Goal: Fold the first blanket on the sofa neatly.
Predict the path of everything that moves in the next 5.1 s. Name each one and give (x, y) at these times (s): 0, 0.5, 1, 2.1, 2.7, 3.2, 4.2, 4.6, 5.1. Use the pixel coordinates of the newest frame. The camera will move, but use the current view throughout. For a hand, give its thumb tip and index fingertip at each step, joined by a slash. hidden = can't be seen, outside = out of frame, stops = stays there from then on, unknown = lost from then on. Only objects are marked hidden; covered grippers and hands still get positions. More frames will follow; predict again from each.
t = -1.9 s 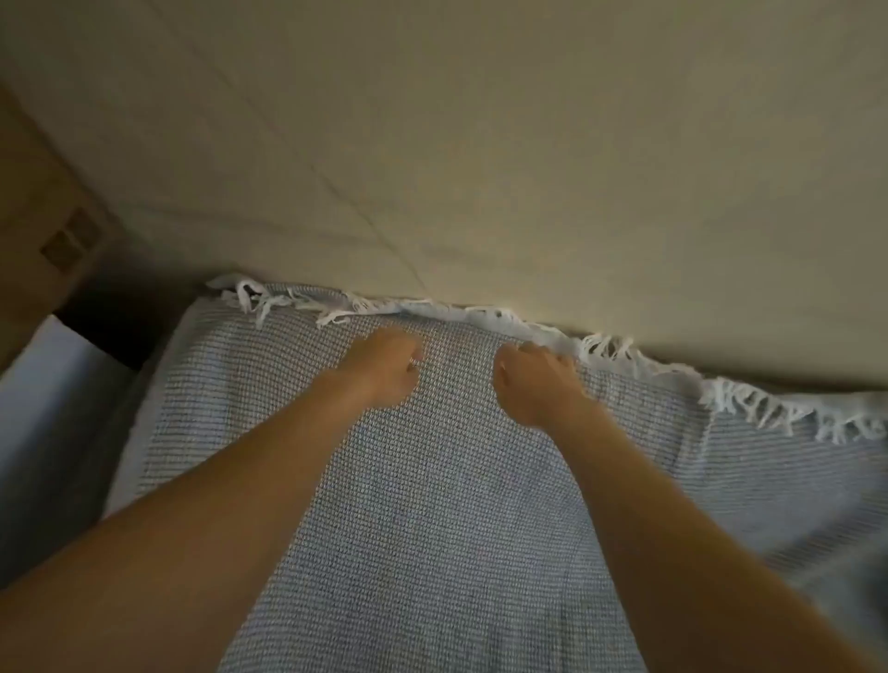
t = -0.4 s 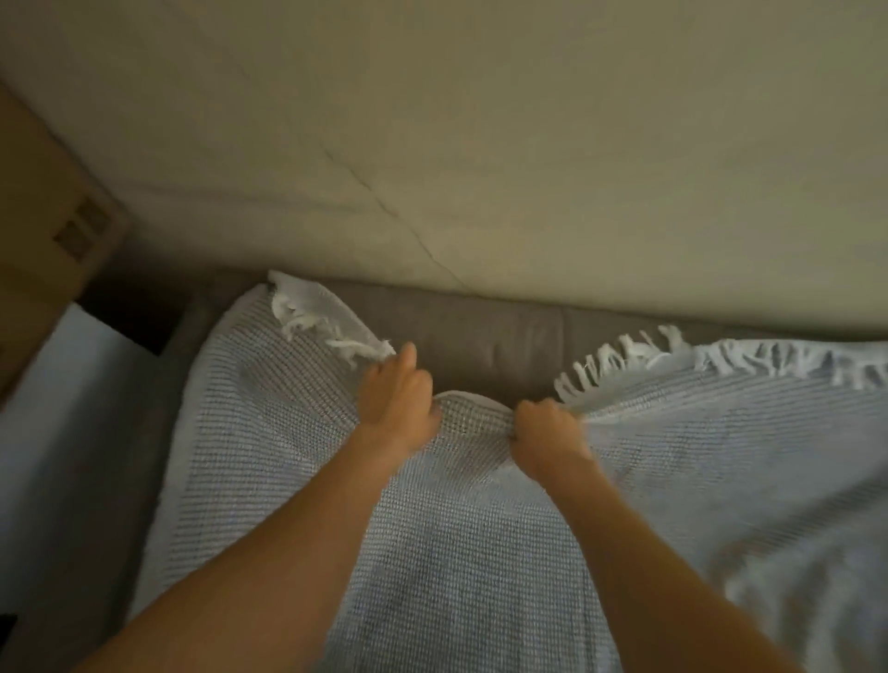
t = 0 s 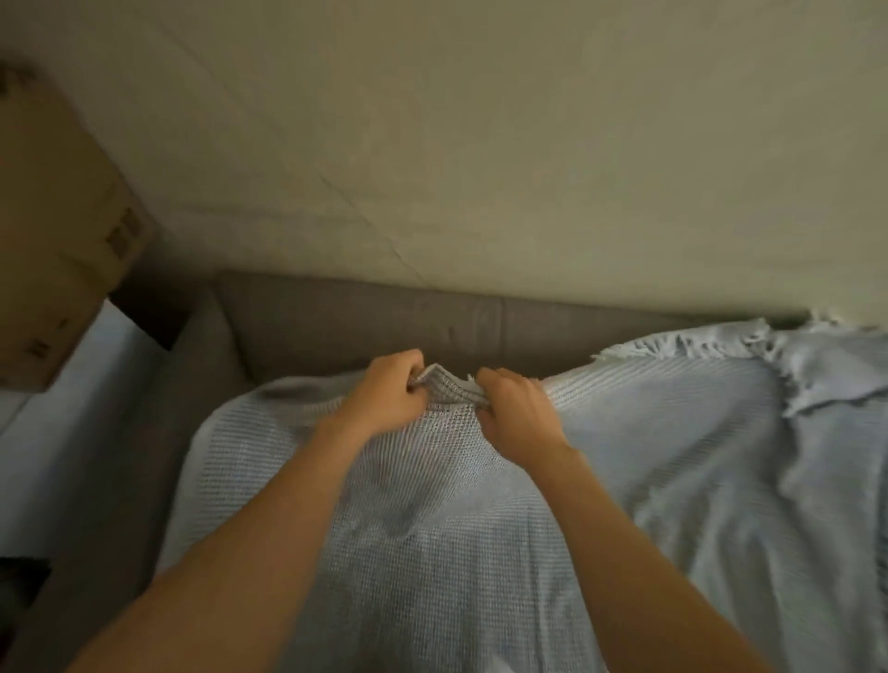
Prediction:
gray woven fringed blanket: (472, 520) (539, 664) outside outside (656, 646) (577, 626) outside outside outside
left hand: (422, 388)/(412, 387) (498, 430)/(515, 422) (541, 452)/(562, 418) (592, 449)/(611, 402) (564, 383)/(558, 327) (535, 409)/(529, 365) (527, 505)/(535, 467) (503, 484)/(496, 446) (581, 521)/(591, 481)
right hand: (485, 407)/(484, 402) (551, 503)/(556, 504) (747, 557)/(729, 543) (647, 572)/(641, 543) (734, 354)/(735, 362) (657, 441)/(656, 410) (630, 564)/(634, 568) (700, 536)/(705, 570) (685, 539)/(719, 481)

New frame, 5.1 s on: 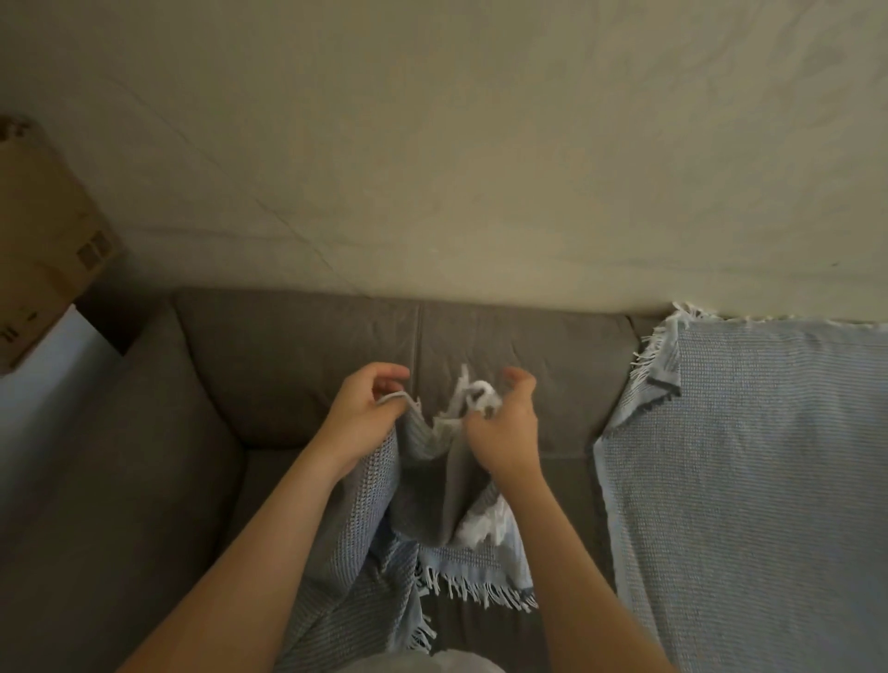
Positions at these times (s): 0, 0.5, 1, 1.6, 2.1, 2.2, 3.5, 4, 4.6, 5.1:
gray woven fringed blanket: (409, 534) (403, 536) (404, 513) (403, 512) (405, 501) (407, 497) (415, 521) (413, 510) (405, 519) (414, 512)
left hand: (401, 400)/(409, 373) (431, 418)/(417, 417) (405, 410)/(375, 425) (438, 370)/(416, 380) (408, 413)/(393, 421) (413, 402)/(388, 405) (414, 395)/(408, 344) (392, 357)/(400, 353) (383, 351)/(379, 356) (358, 364)/(363, 360)
right hand: (475, 410)/(503, 373) (443, 411)/(427, 412) (498, 382)/(470, 363) (437, 384)/(419, 366) (510, 364)/(486, 350) (512, 365)/(491, 345) (458, 403)/(465, 418) (463, 426)/(458, 425) (493, 400)/(490, 418) (493, 442)/(483, 444)

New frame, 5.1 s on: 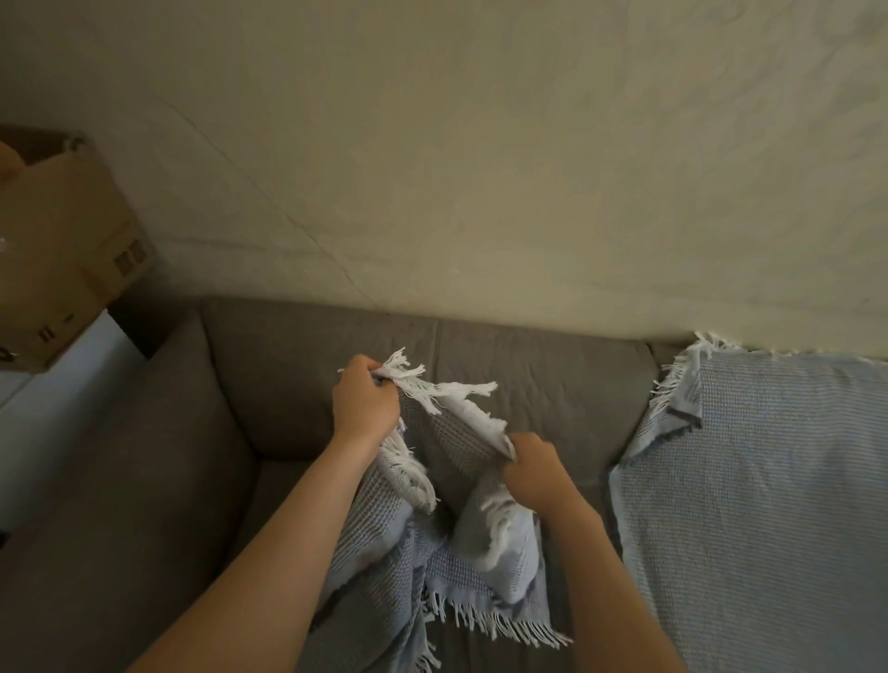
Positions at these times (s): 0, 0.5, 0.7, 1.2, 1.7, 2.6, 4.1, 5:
gray woven fringed blanket: (430, 534) (433, 538) (436, 530) (424, 545) (427, 528) (426, 557) (421, 533) (422, 545)
left hand: (381, 381)/(385, 377) (410, 409)/(399, 383) (425, 422)/(425, 406) (441, 420)/(447, 403) (408, 398)/(427, 400) (436, 422)/(443, 414) (394, 386)/(395, 384) (410, 402)/(422, 405)
right hand: (512, 467)/(502, 468) (508, 417)/(491, 427) (562, 412)/(558, 406) (452, 430)/(461, 443) (495, 398)/(495, 418) (478, 454)/(470, 421) (495, 413)/(501, 417) (461, 439)/(439, 413)

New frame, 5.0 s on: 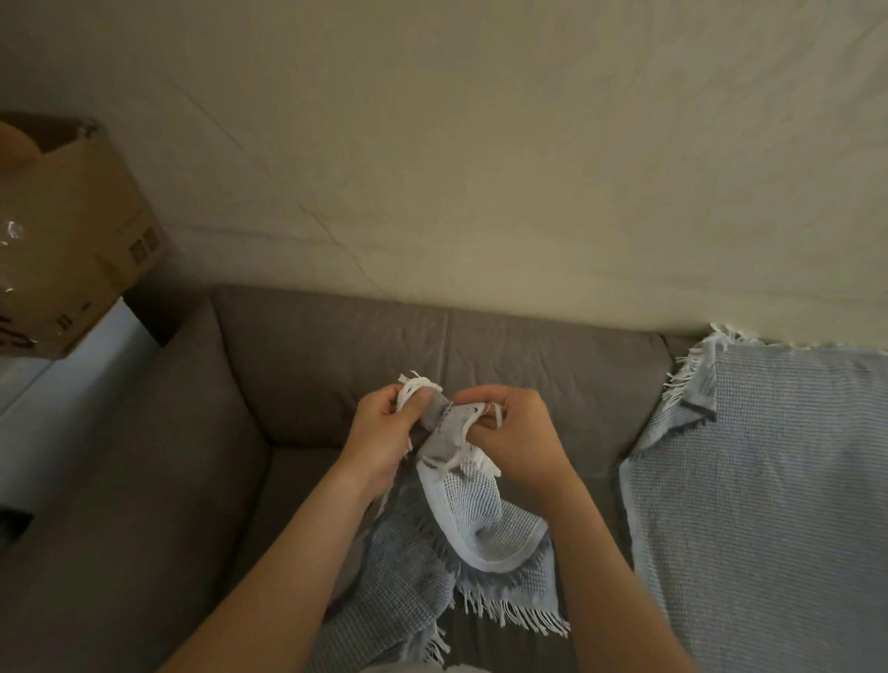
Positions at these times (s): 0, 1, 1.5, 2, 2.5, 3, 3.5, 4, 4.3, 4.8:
gray woven fringed blanket: (437, 534) (442, 534) (446, 533) (435, 515) (456, 433) (480, 438) (452, 434) (467, 445) (479, 464) (473, 468)
left hand: (425, 392)/(437, 395) (464, 429)/(463, 408) (460, 414)/(465, 395) (447, 338)/(450, 334) (453, 191)/(450, 187) (486, 153)/(487, 146) (443, 198)/(441, 192) (400, 251)/(389, 239) (387, 313)/(405, 278) (501, 345)/(469, 312)
right hand: (476, 430)/(454, 403) (461, 403)/(487, 417) (462, 388)/(492, 416) (460, 416)/(479, 399) (535, 305)/(533, 302) (491, 267)/(518, 273) (479, 344)/(490, 375) (539, 360)/(534, 353) (539, 339)/(540, 340) (493, 317)/(487, 323)

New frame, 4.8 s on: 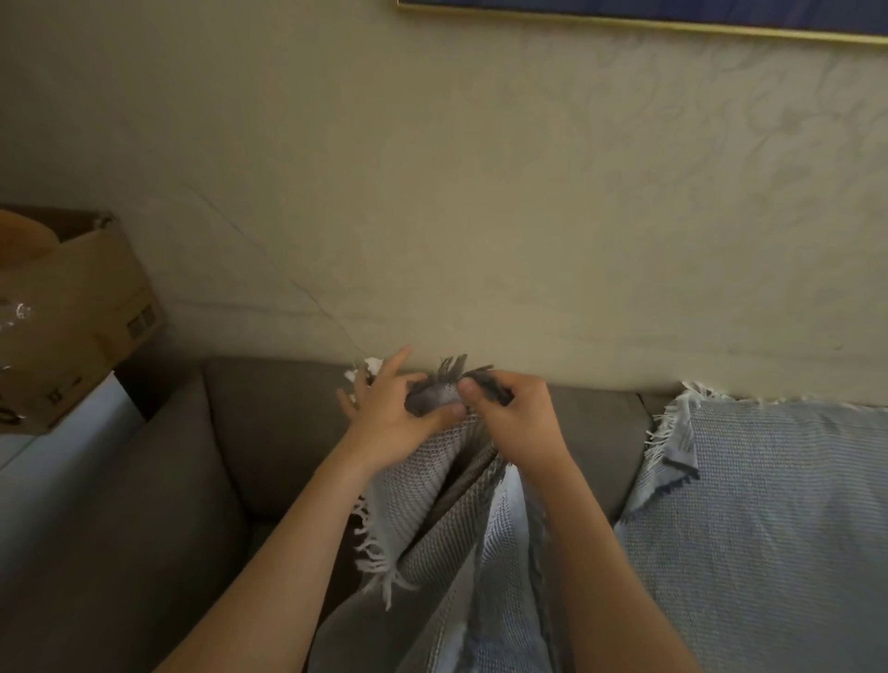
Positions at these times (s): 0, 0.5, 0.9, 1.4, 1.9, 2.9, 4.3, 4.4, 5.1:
gray woven fringed blanket: (451, 527) (449, 527) (446, 524) (445, 527) (421, 523) (447, 463) (455, 560) (453, 558) (448, 560)
left hand: (472, 407)/(445, 377) (453, 381)/(459, 383) (457, 379)/(447, 393) (460, 383)/(452, 392) (448, 372)/(445, 372) (322, 276)/(318, 271) (384, 426)/(382, 465) (412, 449)/(388, 491) (429, 427)/(443, 441)
right hand: (465, 382)/(460, 387) (458, 382)/(454, 387) (465, 373)/(463, 383) (456, 399)/(457, 405) (445, 460)/(464, 474) (501, 393)/(481, 376) (519, 423)/(511, 413) (514, 412)/(507, 405) (450, 416)/(488, 437)

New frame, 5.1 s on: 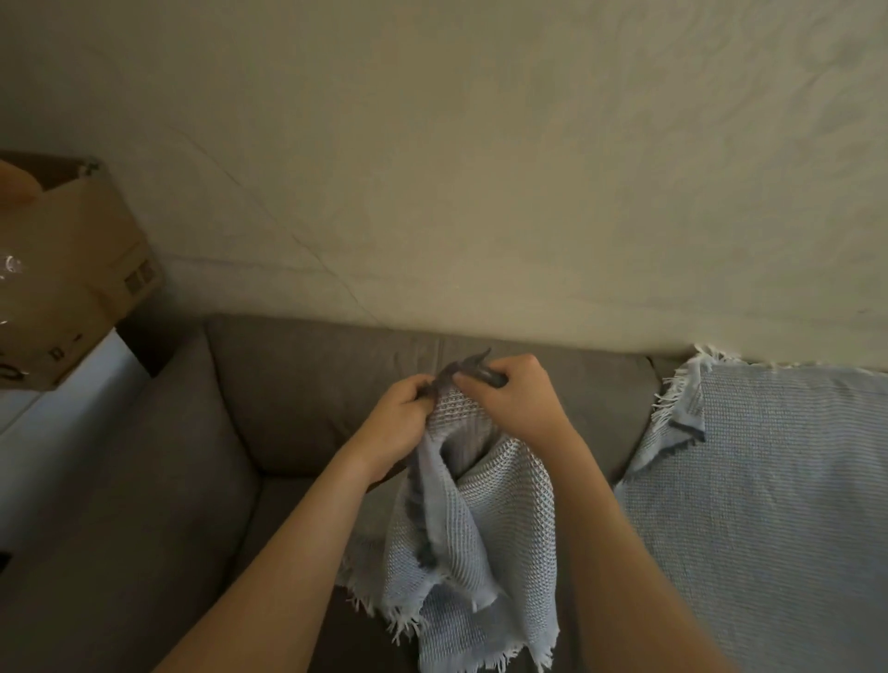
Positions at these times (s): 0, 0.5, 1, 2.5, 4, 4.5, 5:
gray woven fringed blanket: (458, 520) (427, 504) (427, 467) (410, 486) (426, 487) (423, 480) (416, 483)
left hand: (438, 389)/(452, 403) (449, 357)/(437, 366) (346, 311)/(355, 327) (318, 322)/(316, 303) (367, 342)/(374, 339) (356, 349)/(362, 368) (362, 349)/(367, 361)
right hand: (461, 377)/(501, 400) (443, 395)/(487, 418) (503, 391)/(515, 410) (495, 462)/(509, 477) (493, 439)/(523, 450) (493, 419)/(501, 400) (466, 436)/(477, 407)

